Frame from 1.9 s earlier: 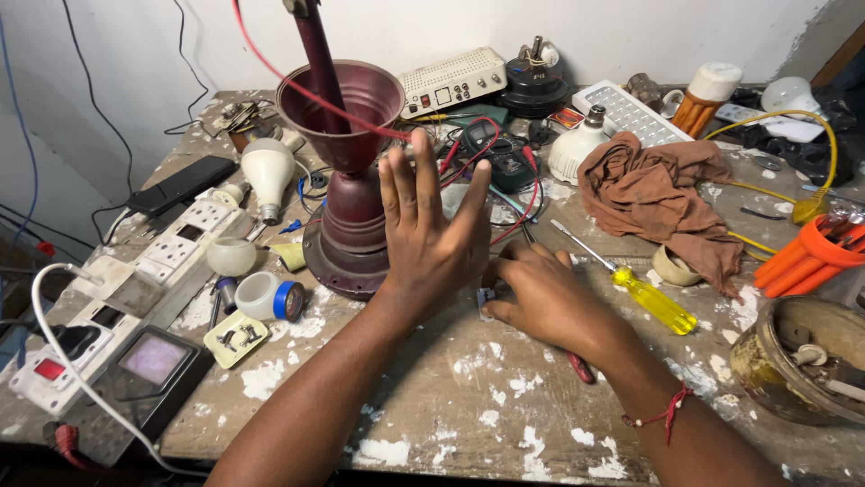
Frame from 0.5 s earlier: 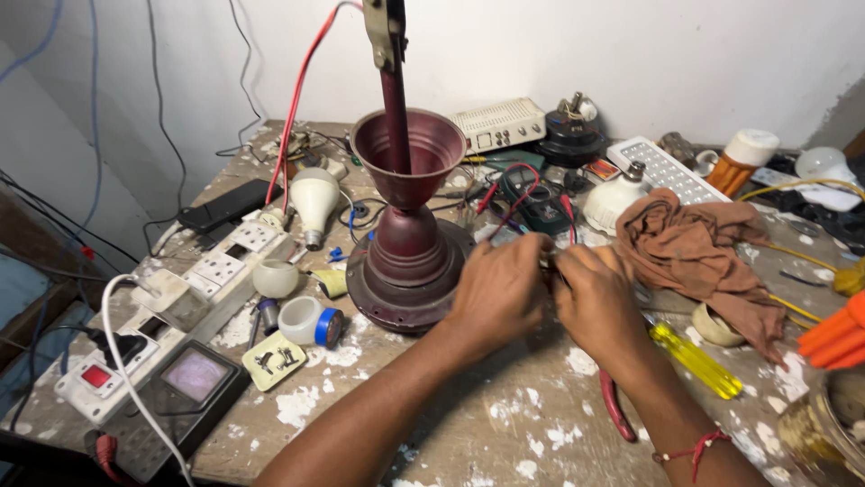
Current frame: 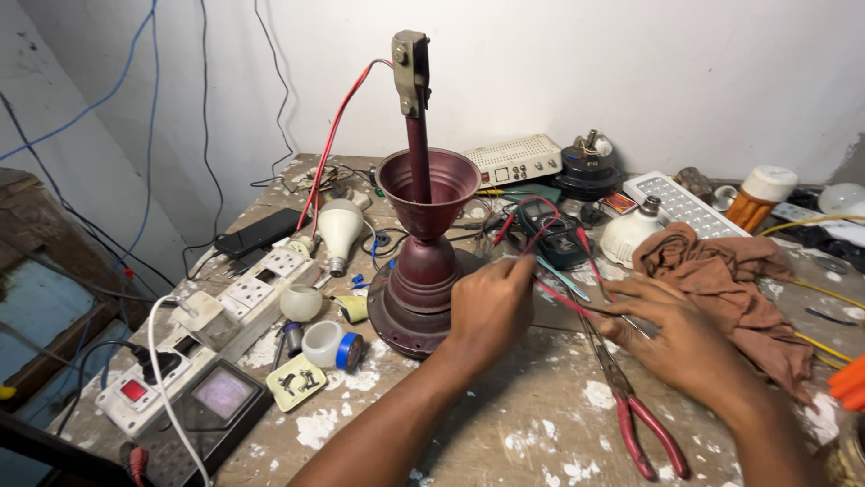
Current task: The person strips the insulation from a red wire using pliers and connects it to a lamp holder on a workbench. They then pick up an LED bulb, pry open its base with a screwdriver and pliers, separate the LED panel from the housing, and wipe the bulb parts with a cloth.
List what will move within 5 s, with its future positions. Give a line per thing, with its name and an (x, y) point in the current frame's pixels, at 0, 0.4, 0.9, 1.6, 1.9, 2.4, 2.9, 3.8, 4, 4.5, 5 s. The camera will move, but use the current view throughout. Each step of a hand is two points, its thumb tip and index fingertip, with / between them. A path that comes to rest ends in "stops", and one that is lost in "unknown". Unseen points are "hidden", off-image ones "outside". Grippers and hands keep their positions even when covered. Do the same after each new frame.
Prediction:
red multimeter probe with lead: (506, 229) (501, 247) (580, 252) (614, 268) (609, 261) (411, 262) (355, 258) (353, 278) (355, 278) (360, 290) (358, 298)
black multimeter probe with lead: hidden hidden (573, 262) (661, 258) (637, 258) (423, 258) (366, 260) (367, 280) (363, 277) (364, 280) (357, 276)
red twin wire: (331, 135) (331, 135) (331, 135) (331, 135) (331, 135) (331, 135) (343, 147) stops
left hand: (524, 283)/(530, 264) (592, 375)/(632, 349) (579, 203)/(585, 240) (641, 268)/(646, 291) (596, 385)/(593, 362) (219, 196)/(236, 195) (312, 212)/(322, 202) (318, 240)/(319, 220) (317, 241)/(318, 222) stops
right hand: (603, 332)/(604, 310) (621, 287)/(599, 297) (593, 284)/(577, 279) (719, 251)/(641, 250) (637, 271)/(601, 266) (413, 279)/(410, 282) (349, 275)/(351, 270) (354, 291)/(349, 273) (364, 290)/(355, 288) (374, 294)/(362, 289) (346, 278)/(347, 255)

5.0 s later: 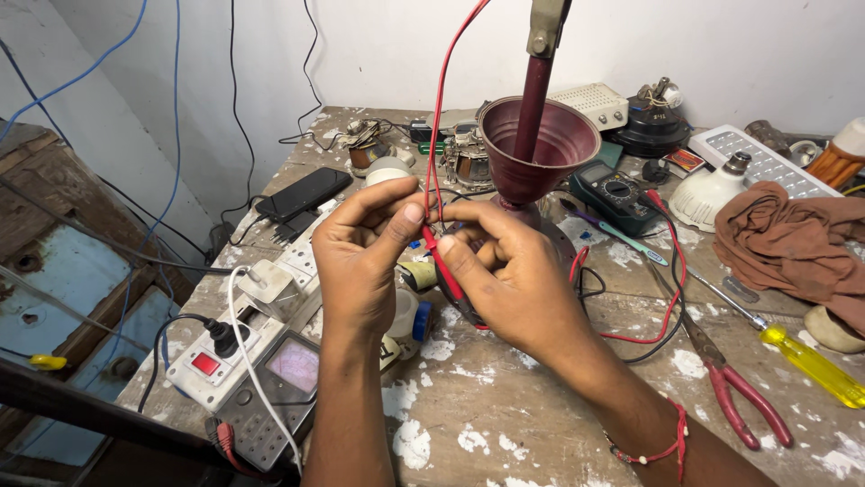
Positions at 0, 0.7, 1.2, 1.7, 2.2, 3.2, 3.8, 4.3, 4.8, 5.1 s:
red multimeter probe with lead: (442, 266) (445, 264) (438, 264) (437, 268) (436, 267) (432, 266) (431, 265) (435, 278) (526, 331) (596, 339)
black multimeter probe with lead: (456, 243) (463, 238) (457, 242) (486, 258) (488, 263) (477, 270) (483, 265) (494, 263) (576, 337) (664, 331)
left hand: (416, 209)/(408, 183) (421, 212)/(413, 186) (421, 214)/(406, 185) (417, 213)/(402, 185) (418, 214)/(401, 185) (412, 213)/(395, 185) (411, 211)/(394, 183) (399, 230)/(371, 200) (508, 296)/(504, 266) (579, 287)/(596, 276)
right hand: (445, 246)/(441, 220) (443, 224)/(449, 226) (455, 215)/(461, 212) (463, 220)/(441, 227) (457, 223)/(450, 227) (438, 234)/(422, 232) (447, 228)/(447, 234) (457, 256)/(461, 239) (525, 352)/(532, 344) (620, 330)/(605, 313)

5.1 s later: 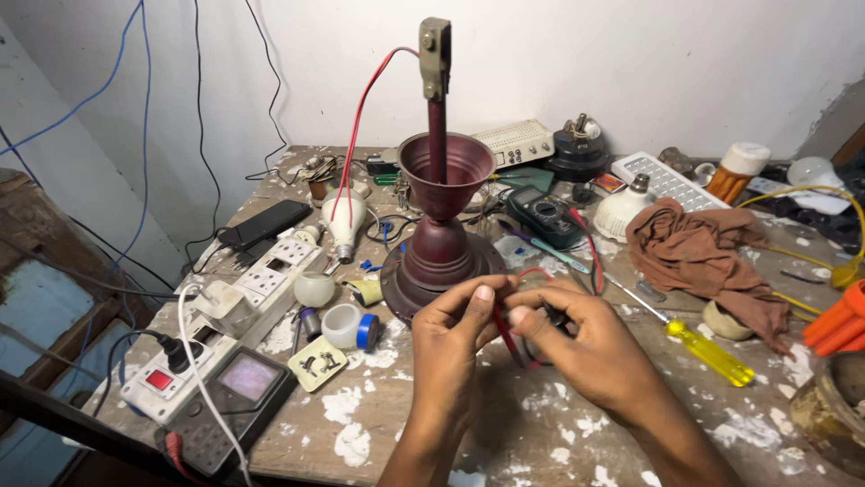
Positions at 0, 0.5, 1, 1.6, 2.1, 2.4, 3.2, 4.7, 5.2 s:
red multimeter probe with lead: (503, 331) (536, 343) (531, 353) (521, 348) (548, 343) (601, 303) (799, 92) (560, 275) (662, 240)
black multimeter probe with lead: (554, 319) (555, 314) (546, 317) (544, 315) (569, 317) (615, 307) (823, 90) (562, 306) (651, 227)
left hand: (485, 287)/(503, 278) (541, 304)/(553, 290) (530, 304)/(542, 297) (515, 298)/(526, 295) (549, 283)/(556, 282) (587, 256)/(592, 263) (580, 290)/(575, 285) (543, 260)/(537, 241) (565, 266)/(548, 256)
right hand: (518, 321)/(510, 309) (551, 314)/(546, 276) (539, 321)/(530, 293) (533, 313)/(523, 297) (566, 310)/(548, 292) (597, 327)/(590, 307) (796, 122)/(770, 120) (549, 347)/(589, 344) (658, 217)/(662, 237)

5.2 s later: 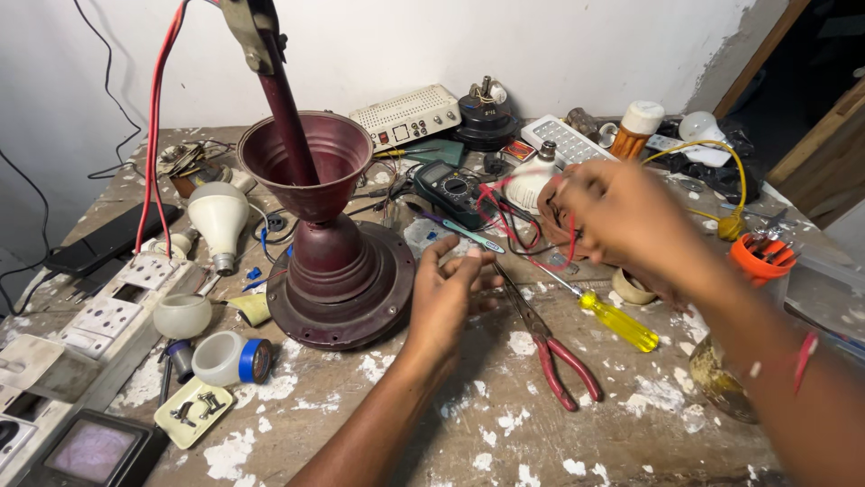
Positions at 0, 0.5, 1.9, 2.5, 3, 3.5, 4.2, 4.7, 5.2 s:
red multimeter probe with lead: (568, 216) (523, 174) (478, 233) stops
black multimeter probe with lead: (557, 203) (527, 167) (486, 227) stops
cream plastic cap: (632, 287) (632, 287) (559, 301) (482, 243) (456, 228) (418, 209) (443, 245) (361, 323) (228, 365)
orange screwdriver set holder: (761, 261) (761, 261) (761, 261) (742, 268) (756, 218) (524, 280) (489, 305) (457, 343) (268, 398)
left hand: (474, 254)/(458, 241) (474, 258)/(464, 253) (550, 300)/(550, 278) (462, 238)/(464, 212) (445, 234)/(432, 196) (390, 212)/(393, 184) (415, 232)/(434, 215) (296, 339)/(348, 298) (129, 414)/(221, 332)
right hand: (562, 193)/(568, 213) (540, 112)/(538, 124) (601, 332)/(586, 315) (717, 267)/(792, 241) (727, 222)/(770, 214) (493, 279)/(508, 233) (456, 330)/(475, 276) (430, 364)/(447, 309) (277, 433)/(285, 338)

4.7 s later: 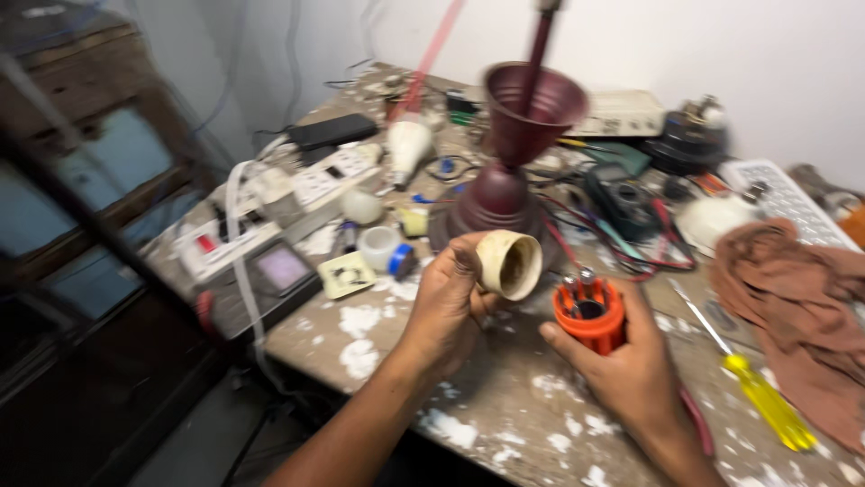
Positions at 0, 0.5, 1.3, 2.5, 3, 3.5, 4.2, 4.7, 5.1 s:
cream plastic cap: (508, 264) (400, 243) (387, 188) (397, 182) (369, 228) (387, 215) (381, 178) (389, 195) (401, 210)
orange screwdriver set holder: (591, 319) (436, 274) (395, 204) (441, 207) (413, 278) (412, 250) (403, 195) (415, 218) (446, 247)
left hand: (460, 247)/(503, 240) (343, 239)/(403, 219) (359, 173)/(381, 166) (419, 159)/(422, 170) (356, 213)/(382, 222) (363, 179)/(376, 214) (368, 148)/(380, 182) (389, 162)/(401, 194) (411, 195)/(426, 203)
right hand: (548, 331)/(585, 292) (418, 311)/(449, 244) (370, 242)/(406, 182) (425, 242)/(443, 162) (384, 277)/(397, 296) (415, 291)/(437, 211) (384, 232)/(423, 178) (402, 251)/(440, 200) (406, 269)/(422, 283)

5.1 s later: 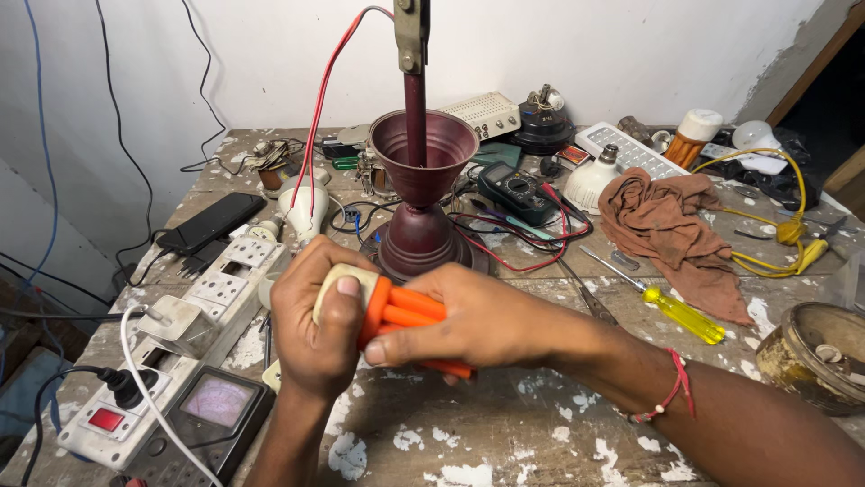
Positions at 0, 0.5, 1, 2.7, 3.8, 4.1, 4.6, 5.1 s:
cream plastic cap: (345, 298) (444, 313) (729, 227) hidden hidden (777, 180) stops
orange screwdriver set holder: (412, 322) (500, 354) (700, 279) (745, 213) stops
brown cloth rag: (665, 230) (665, 230) (665, 230) (763, 190) (492, 366) (439, 388) (538, 309) (566, 349)
left hand: (353, 282)/(365, 278) (455, 312)/(454, 294) (603, 309)/(580, 249) (381, 275)/(380, 266) (446, 398)/(448, 359) (402, 327)/(401, 310) (469, 334)/(463, 324) (508, 352)/(507, 341)
right hand: (378, 357)/(395, 360) (475, 365)/(475, 374) (696, 287)/(696, 247) (713, 148)/(718, 126) (478, 384)/(487, 348) (446, 439)/(435, 399) (564, 330)/(538, 301) (579, 377)/(542, 355)

